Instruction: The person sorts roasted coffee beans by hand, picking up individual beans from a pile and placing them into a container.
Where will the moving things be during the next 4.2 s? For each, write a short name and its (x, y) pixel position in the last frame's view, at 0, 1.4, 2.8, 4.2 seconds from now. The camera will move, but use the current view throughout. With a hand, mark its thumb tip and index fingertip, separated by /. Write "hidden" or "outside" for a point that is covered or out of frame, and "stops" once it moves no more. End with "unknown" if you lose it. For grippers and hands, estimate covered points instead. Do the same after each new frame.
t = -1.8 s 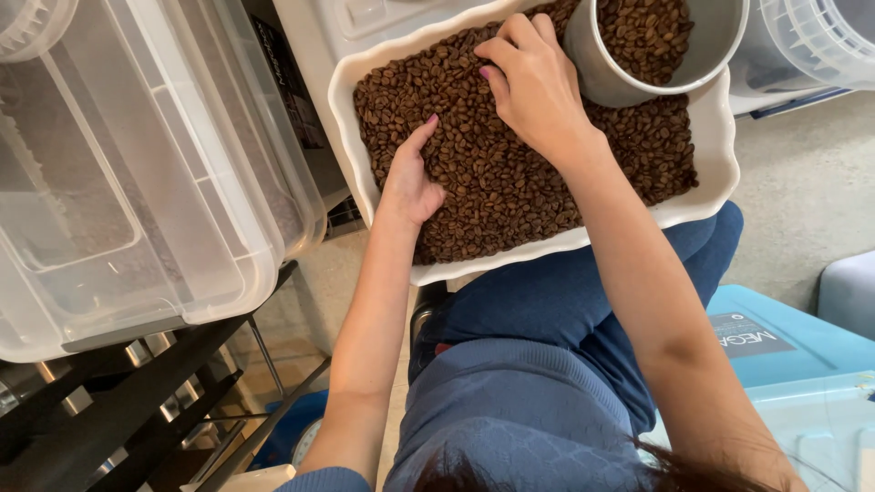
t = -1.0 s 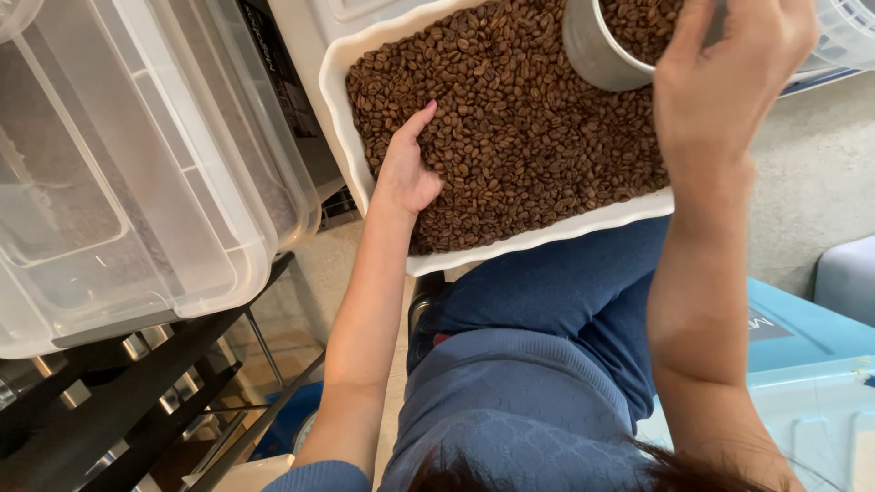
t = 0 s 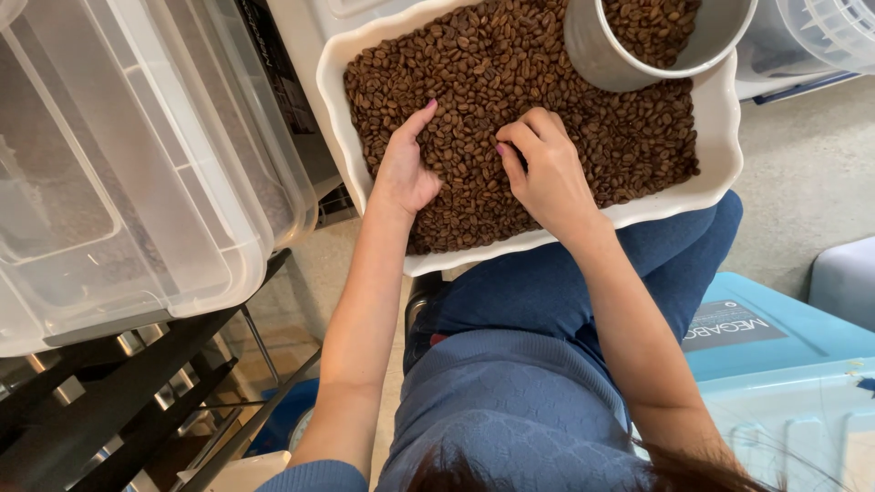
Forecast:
left hand: (431, 94)/(458, 100) (434, 107)/(464, 108) (435, 101)/(470, 104) (439, 111)/(476, 110)
right hand: (500, 143)/(497, 140) (449, 145)/(447, 136) (466, 147)/(455, 145) (488, 130)/(467, 132)

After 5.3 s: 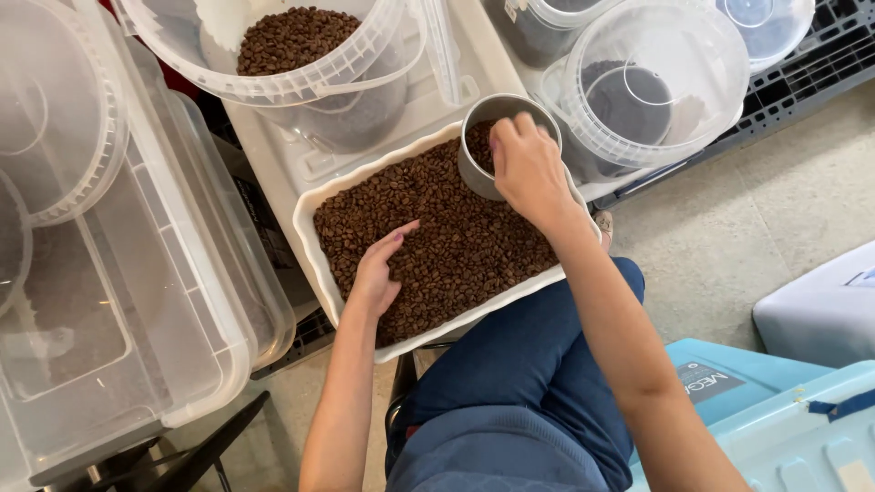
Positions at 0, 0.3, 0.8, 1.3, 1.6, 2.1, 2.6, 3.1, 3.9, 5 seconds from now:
handful of roasted coffee beans: hidden hidden hidden hidden hidden hidden (469, 219) (469, 193) (466, 181) (465, 188)
left hand: (406, 230)/(425, 218) (397, 246)/(405, 226) (441, 230)/(431, 234) (455, 237)/(454, 246) (456, 244)/(460, 253) (458, 247)/(463, 257) (457, 197)/(472, 202) (455, 163)/(475, 164) (456, 147)/(480, 145) (454, 153)/(479, 151)
right hand: (498, 140)/(496, 138) (493, 213)/(483, 206) (489, 250)/(506, 238) (484, 253)/(504, 242) (485, 257)/(505, 245) (488, 263)/(506, 250) (496, 221)/(513, 196) (520, 202)/(523, 165) (520, 191)/(522, 184) (507, 191)/(506, 182)

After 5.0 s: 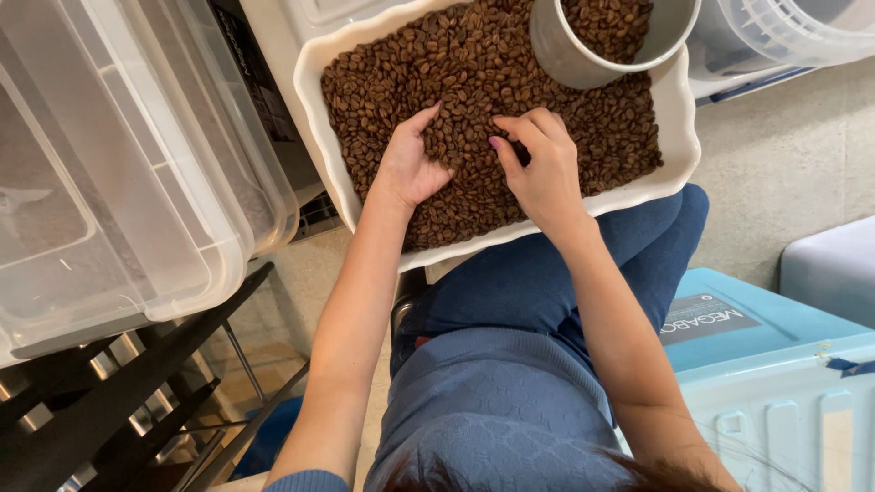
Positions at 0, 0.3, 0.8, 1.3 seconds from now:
right hand: (496, 133)/(495, 123) (501, 130)/(495, 131) (526, 143)/(493, 139) (482, 145)/(471, 134)

